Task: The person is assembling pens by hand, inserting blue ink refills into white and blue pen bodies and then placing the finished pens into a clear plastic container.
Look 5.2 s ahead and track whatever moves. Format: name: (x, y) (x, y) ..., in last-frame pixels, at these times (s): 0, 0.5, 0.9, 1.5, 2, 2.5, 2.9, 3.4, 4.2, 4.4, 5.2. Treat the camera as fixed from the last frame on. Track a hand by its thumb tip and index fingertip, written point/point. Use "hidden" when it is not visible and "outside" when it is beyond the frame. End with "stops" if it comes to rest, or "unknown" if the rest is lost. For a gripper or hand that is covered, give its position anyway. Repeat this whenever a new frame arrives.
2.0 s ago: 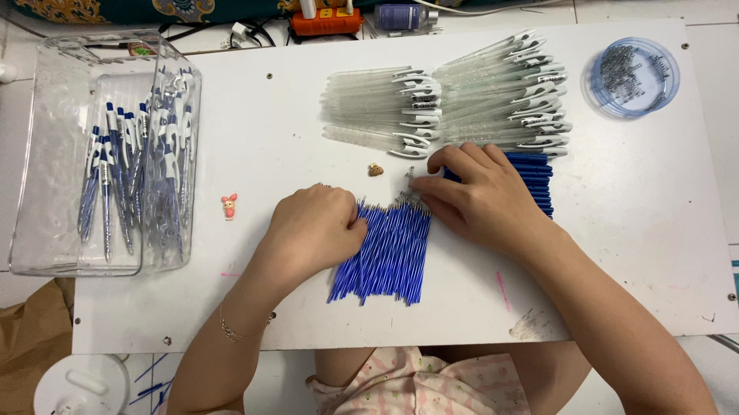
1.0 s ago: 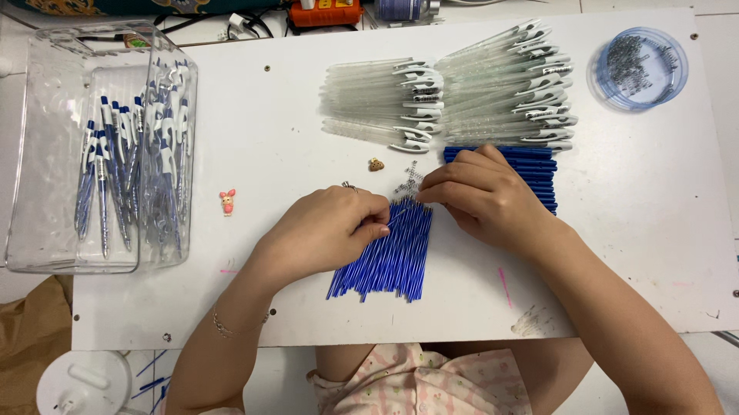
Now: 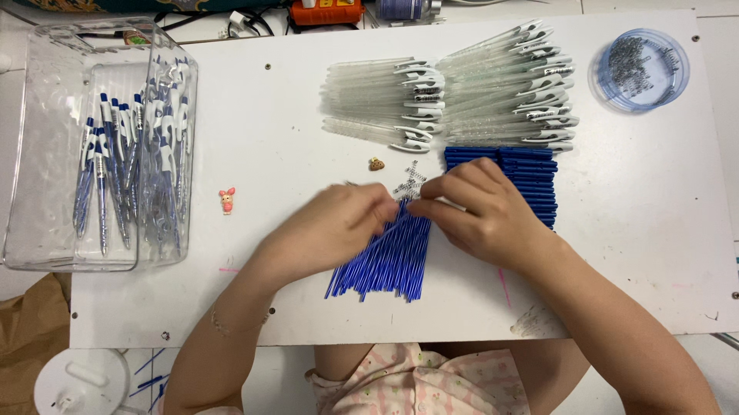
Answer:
clear pen barrel with white clip: (379, 136) (379, 136) (382, 138) (386, 142) (394, 140) (411, 151) (399, 126) (371, 116) (387, 121) (398, 131) (407, 147)
blue ink refill: (379, 240) (484, 177) (516, 154) (515, 151) (530, 124) (541, 124) (484, 50) (329, 39) hidden hidden hidden
dark blue pen plunger: hidden hidden hidden hidden hidden hidden (477, 176) (471, 187) (471, 149) (488, 129) (478, 152)
small metal spring: (406, 206) (447, 171) (460, 162) (465, 157) (467, 141) (470, 140) hidden hidden hidden hidden hidden
left hand: (392, 205)/(386, 222) (359, 228)/(351, 222) (360, 140)/(368, 129) (361, 140)/(363, 134) (370, 140)/(362, 145) (385, 153)/(382, 162) (377, 155)/(380, 149) (373, 147)/(376, 132) (386, 150)/(397, 134) (382, 142)/(390, 126) (368, 130)/(386, 135)
right hand: (417, 201)/(419, 209) (450, 169)/(453, 173) (460, 162)/(464, 158) (462, 160)/(467, 157) (471, 146)/(471, 138) (478, 141)/(481, 130) (472, 176)/(469, 176) (474, 191)/(474, 186) (489, 148)/(481, 144) (520, 125)/(514, 124) (487, 153)/(491, 147)

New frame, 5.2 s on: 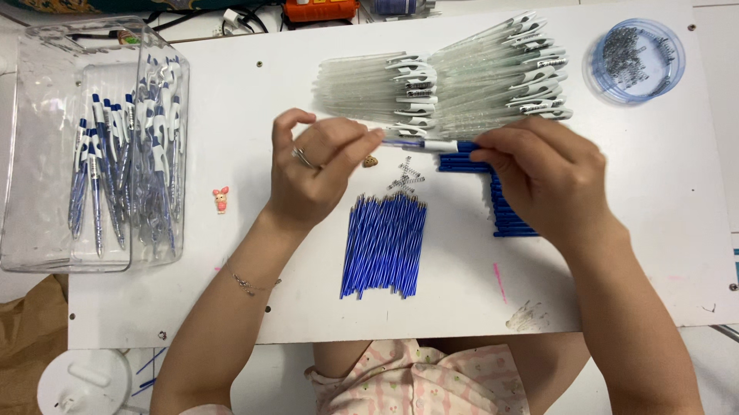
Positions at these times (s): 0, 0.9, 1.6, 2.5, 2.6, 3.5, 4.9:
clear pen barrel with white clip: (398, 143) (120, 54) hidden hidden hidden hidden hidden
clear pen barrel with white clip: (373, 133) (373, 133) (373, 133) (373, 133) (373, 133) (373, 133) (407, 157)
blue ink refill: hidden hidden hidden (357, 237) (366, 226) (378, 233) (542, 126)
small metal spring: hidden hidden (414, 173) (423, 167) (424, 172) (407, 199) (465, 145)
left hand: (359, 127)/(377, 131) (135, 139)/(82, 74) (311, 142)/(289, 149) (363, 222)/(358, 235) (380, 217)/(375, 227) (393, 221)/(390, 239) (388, 160)/(400, 163)
right hand: (479, 148)/(482, 142) (453, 154)/(454, 162) (417, 182)/(422, 174) (435, 157)/(434, 167) (440, 160)/(437, 172) (419, 190)/(414, 200) (468, 148)/(469, 139)

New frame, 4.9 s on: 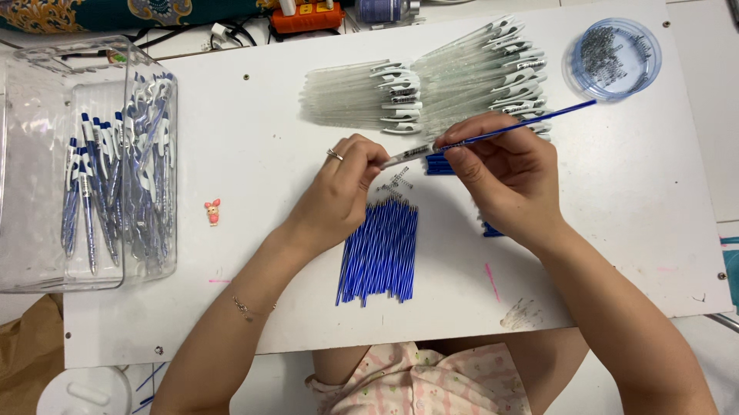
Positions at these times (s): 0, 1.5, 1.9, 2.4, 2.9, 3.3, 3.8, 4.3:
clear pen barrel with white clip: (391, 160) (386, 150) (377, 138) (381, 146) (384, 154) (387, 163) (391, 169) (389, 172)
blue ink refill: (520, 124) (383, 158) (374, 147) (375, 147) (382, 155) (385, 163) (390, 169) (389, 172)
dark blue pen plunger: hidden (452, 171) (459, 191) (474, 113) (458, 145) (454, 156) hidden hidden
left hand: (374, 164)/(386, 166) (374, 166)/(385, 167) (366, 159)/(378, 153) (356, 148)/(367, 146) (366, 154)/(372, 149) (366, 155)/(373, 157) (365, 151)/(375, 166) (360, 153)/(371, 171)
right hand: (450, 149)/(451, 141) (457, 171)/(457, 175) (469, 191)/(464, 192) (507, 118)/(491, 115) (484, 144)/(471, 134) (474, 153)/(464, 170) (452, 171)/(449, 194) (434, 178)/(448, 168)

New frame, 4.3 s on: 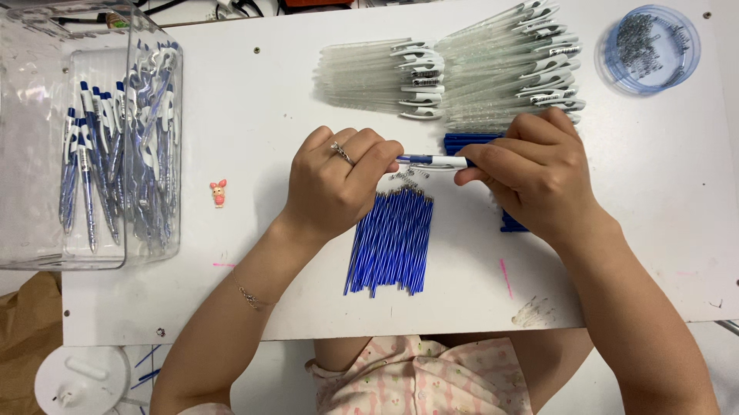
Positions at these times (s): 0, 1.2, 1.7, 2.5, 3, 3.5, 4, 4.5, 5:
clear pen barrel with white clip: hidden (384, 109) (384, 109) (384, 109) (384, 109) (384, 109) (386, 111) (382, 132) (390, 140)
blue ink refill: hidden hidden hidden (371, 234) (388, 225) (516, 149) (526, 139) (541, 132) (539, 127)
small metal spring: hidden (413, 173) (425, 157) (404, 192) (405, 206) (473, 159) (474, 153) (479, 147) (469, 138)
left hand: (380, 138)/(390, 158) (141, 123)/(117, 102) (363, 221)/(347, 230) (386, 228)/(384, 235) (403, 227)/(397, 238) (366, 130)/(378, 110) (346, 133)/(370, 111) (355, 136)/(363, 130) (354, 153)/(374, 145)
right hand: (456, 168)/(471, 159) (414, 175)/(417, 172) (432, 156)/(430, 154) (424, 194)/(411, 199) (408, 215)/(410, 213) (464, 158)/(466, 153) (474, 154)/(478, 150) (477, 150)/(480, 146) (485, 137)/(474, 131)

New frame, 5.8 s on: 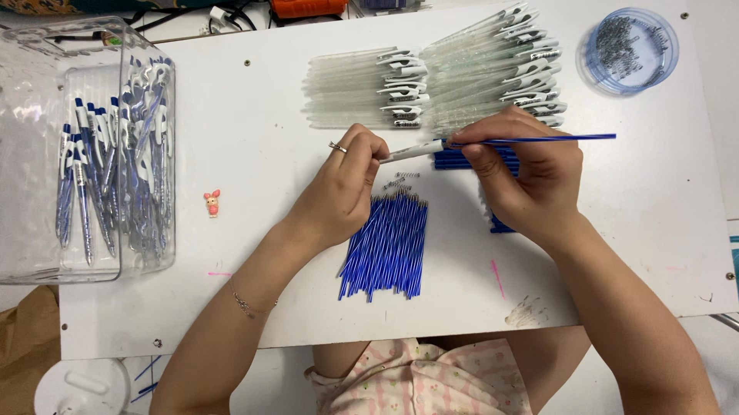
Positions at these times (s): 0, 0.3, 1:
blue ink refill: (531, 139) (532, 135) (498, 119)
right hand: (467, 144)/(461, 139) (470, 143)/(459, 140) (446, 167)/(446, 144)

